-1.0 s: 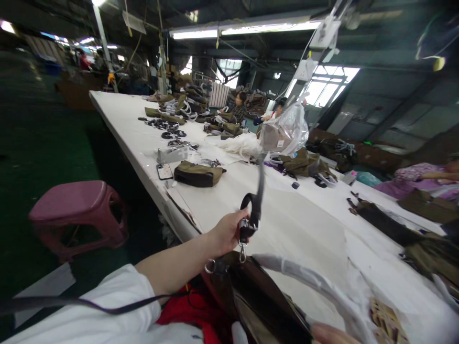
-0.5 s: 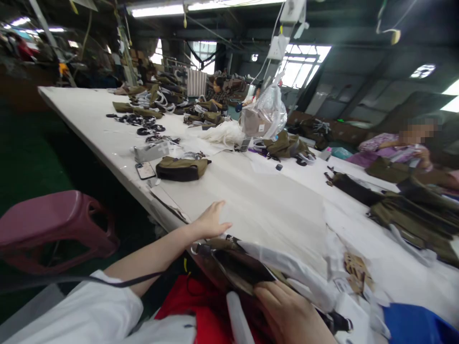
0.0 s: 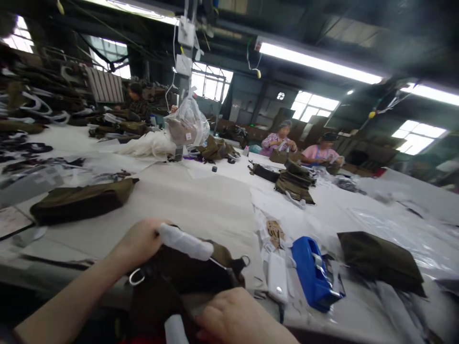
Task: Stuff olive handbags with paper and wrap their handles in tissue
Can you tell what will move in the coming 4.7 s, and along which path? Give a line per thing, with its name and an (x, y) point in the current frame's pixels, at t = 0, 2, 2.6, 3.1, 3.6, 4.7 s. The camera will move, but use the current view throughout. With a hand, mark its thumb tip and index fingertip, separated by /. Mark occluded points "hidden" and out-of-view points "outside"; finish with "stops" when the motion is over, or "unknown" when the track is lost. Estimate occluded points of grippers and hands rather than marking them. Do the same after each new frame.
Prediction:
olive handbag with wrapped handles: (183, 279) (101, 205) stops
beige stuffing paper sheet: (197, 203) (197, 203) (201, 230) (202, 231) (185, 226) (190, 229)
right hand: (194, 330)/(202, 328) (260, 278)/(258, 279) (259, 272)/(258, 273) (258, 265)/(256, 268) (228, 252)/(226, 253) (267, 261)/(264, 263)

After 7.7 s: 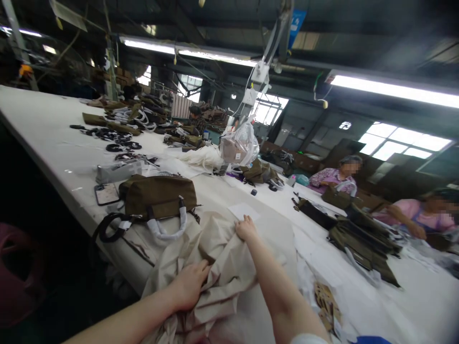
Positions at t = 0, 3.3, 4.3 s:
beige stuffing paper sheet: (208, 272) (218, 282) (183, 260)
left hand: (205, 288)/(216, 271) (231, 312)/(230, 276) (212, 259)/(209, 249)

